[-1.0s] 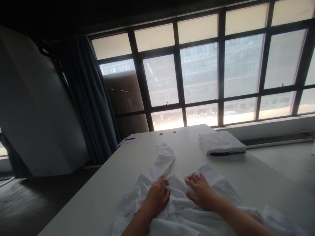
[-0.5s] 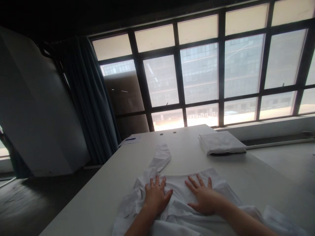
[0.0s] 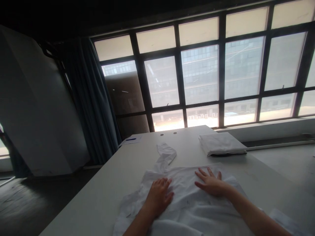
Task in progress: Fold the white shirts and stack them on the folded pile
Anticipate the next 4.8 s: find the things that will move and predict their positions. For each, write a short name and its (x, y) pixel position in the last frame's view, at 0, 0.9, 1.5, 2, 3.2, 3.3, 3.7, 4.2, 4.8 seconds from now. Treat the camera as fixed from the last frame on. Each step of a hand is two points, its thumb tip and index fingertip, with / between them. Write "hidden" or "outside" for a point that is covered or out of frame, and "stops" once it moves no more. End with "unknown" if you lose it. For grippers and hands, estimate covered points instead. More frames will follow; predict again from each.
white long-sleeved shirt: (183, 202) (185, 194) (179, 189) (183, 186) (181, 180) stops
left hand: (172, 194)/(172, 180) (171, 204)/(164, 187) (161, 187)/(156, 175) (153, 187)/(150, 174) (187, 225)/(185, 196) (185, 223)/(183, 192) (176, 200)/(175, 184) (185, 215)/(183, 201) (193, 225)/(195, 221)
right hand: (197, 183)/(195, 172) (202, 180)/(204, 173) (193, 200)/(190, 181) (214, 177)/(216, 163) (200, 182)/(201, 170) (203, 184)/(203, 171) (222, 190)/(220, 183) (220, 191)/(216, 188) (216, 200)/(217, 194)

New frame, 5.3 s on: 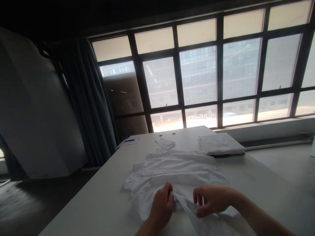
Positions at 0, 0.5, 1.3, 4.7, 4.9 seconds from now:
white long-sleeved shirt: (180, 182) (180, 183) (177, 183) (174, 194) (174, 194)
left hand: (169, 196)/(172, 196) (165, 186)/(160, 186) (168, 202)/(166, 196) unknown
right hand: (202, 218)/(198, 206) (194, 224)/(191, 218) unknown

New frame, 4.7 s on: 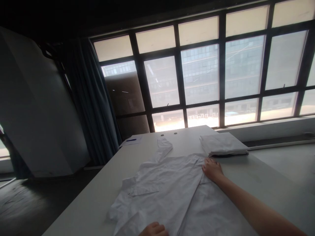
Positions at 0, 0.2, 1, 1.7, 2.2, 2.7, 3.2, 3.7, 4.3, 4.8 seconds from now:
right hand: (205, 166)/(203, 158) (199, 171)/(195, 164) outside outside outside outside (177, 206)/(172, 191) (194, 181)/(194, 171) (214, 186)/(210, 179) (228, 205)/(222, 187)

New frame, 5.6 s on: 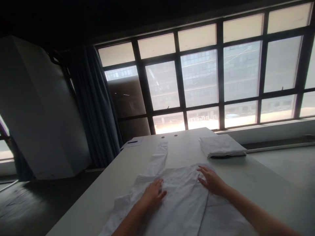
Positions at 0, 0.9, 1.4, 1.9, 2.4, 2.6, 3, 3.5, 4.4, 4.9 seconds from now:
white long-sleeved shirt: (177, 207) (179, 212) (179, 210) (179, 210) (179, 210) (179, 211) (178, 213) stops
left hand: (165, 192)/(163, 181) (147, 202)/(146, 190) (158, 163)/(153, 161) (159, 165)/(157, 165) (158, 155)/(159, 159) (163, 196)/(166, 192) (142, 206)/(143, 189) (142, 208)/(143, 190) (134, 193)/(138, 191) (135, 191)/(133, 193)
right hand: (200, 179)/(198, 171) (209, 183)/(207, 176) (196, 177)/(194, 174) (196, 176)/(194, 174) (196, 177)/(194, 175) (196, 177)/(194, 175) (188, 185)/(185, 186) (170, 177)/(171, 171) (176, 183)/(174, 181) (167, 177)/(165, 176)

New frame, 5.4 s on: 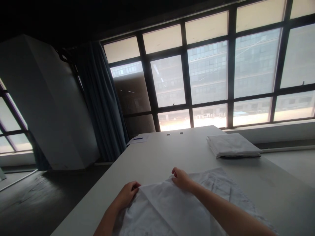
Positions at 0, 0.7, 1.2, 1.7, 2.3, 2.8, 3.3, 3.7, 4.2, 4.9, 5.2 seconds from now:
white long-sleeved shirt: (185, 214) (185, 212) (185, 210) (179, 193) (181, 193) stops
left hand: (140, 189)/(141, 188) (140, 189)/(140, 188) (163, 235)/(160, 210) unknown
right hand: (174, 179)/(172, 174) (178, 193)/(172, 177) (214, 216)/(211, 196) (199, 184)/(200, 172) (197, 219)/(179, 208) (202, 185)/(197, 184) (217, 191)/(223, 193) (211, 191)/(211, 192) (209, 185)/(204, 181) (226, 216)/(216, 207) (229, 213)/(224, 208)

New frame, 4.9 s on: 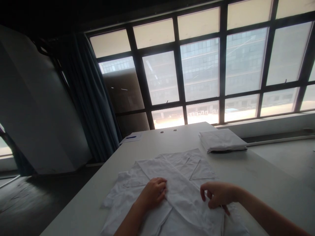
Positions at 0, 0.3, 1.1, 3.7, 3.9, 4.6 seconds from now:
white long-sleeved shirt: (173, 189) (173, 190) (177, 203) (179, 206) (177, 194) (177, 186)
left hand: (165, 193)/(169, 192) (170, 198)/(169, 179) (178, 234)/(179, 202) (159, 230)/(155, 206) (155, 205)/(153, 186) (147, 184)/(148, 174)
right hand: (213, 208)/(204, 200) (215, 205)/(212, 200) (199, 225)/(202, 217) (217, 211)/(209, 190) (201, 187)/(198, 173) (212, 167)/(210, 161)

